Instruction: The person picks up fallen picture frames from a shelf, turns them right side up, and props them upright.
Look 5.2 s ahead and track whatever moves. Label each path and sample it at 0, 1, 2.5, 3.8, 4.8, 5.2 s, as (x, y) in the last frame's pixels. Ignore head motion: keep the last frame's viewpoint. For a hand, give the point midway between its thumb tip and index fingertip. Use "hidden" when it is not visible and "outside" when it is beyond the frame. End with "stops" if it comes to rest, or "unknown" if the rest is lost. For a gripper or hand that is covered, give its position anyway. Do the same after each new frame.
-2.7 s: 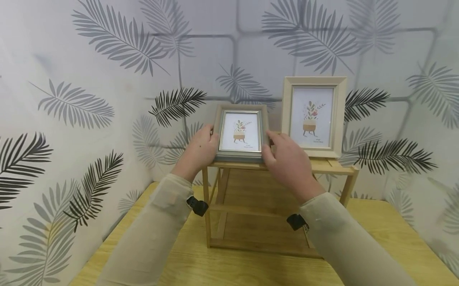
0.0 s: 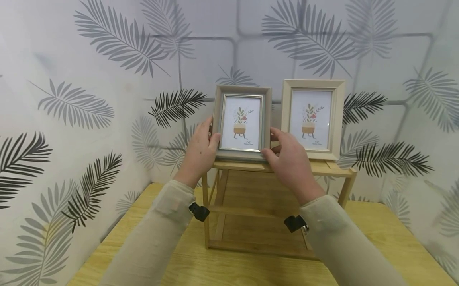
right hand: (264, 139) (266, 138) (263, 144) (261, 145) (256, 154) (255, 153)

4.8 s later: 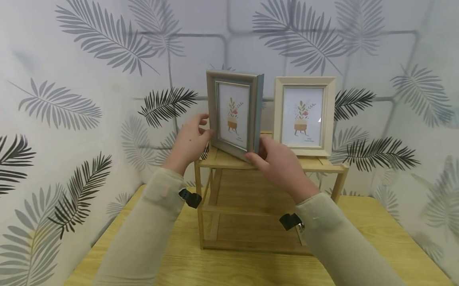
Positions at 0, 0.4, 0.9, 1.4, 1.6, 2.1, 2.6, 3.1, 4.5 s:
gray picture frame: (234, 115) (234, 115) (234, 115) (234, 114) (233, 115) (232, 114) (234, 114) (234, 114) (224, 117)
left hand: (214, 123) (215, 124) (247, 134) (251, 132) (249, 132) (247, 131) (246, 132) (244, 132) (230, 131)
right hand: (248, 152) (248, 151) (250, 153) (250, 150) (250, 151) (247, 151) (245, 151) (243, 149) (238, 139)

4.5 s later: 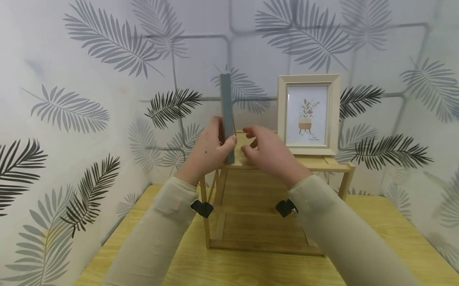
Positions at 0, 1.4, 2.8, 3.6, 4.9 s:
right hand: (242, 139) (233, 116) (234, 118) (237, 117) (242, 114)

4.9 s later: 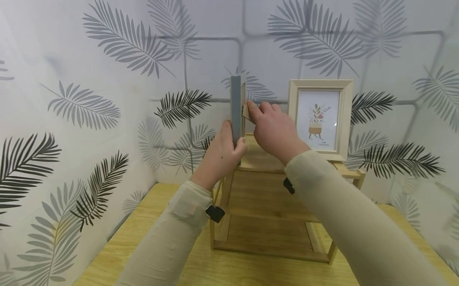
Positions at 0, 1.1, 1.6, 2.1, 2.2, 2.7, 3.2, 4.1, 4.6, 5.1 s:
gray picture frame: (236, 118) (236, 117) (236, 117) (236, 117) (235, 117) (238, 117) (241, 118) (242, 117) (244, 116) (246, 115)
left hand: (241, 133) (240, 134) (240, 133) (241, 133) (240, 133) (243, 135) (240, 124) (236, 117) (235, 119) (235, 122)
right hand: (252, 116) (246, 139) (247, 139) (243, 142) (241, 147) (241, 154) (241, 152) (244, 152) (246, 150) (252, 146)

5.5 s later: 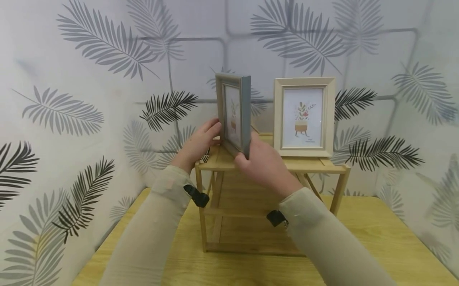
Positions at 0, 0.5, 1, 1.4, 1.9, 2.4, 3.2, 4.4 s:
left hand: (222, 122) (222, 123) (220, 127) (217, 126) (215, 128) (214, 129) (213, 131) (217, 131)
right hand: (242, 145) (248, 146) (250, 148) (253, 145) (257, 140) (259, 138) (264, 138) (268, 136)

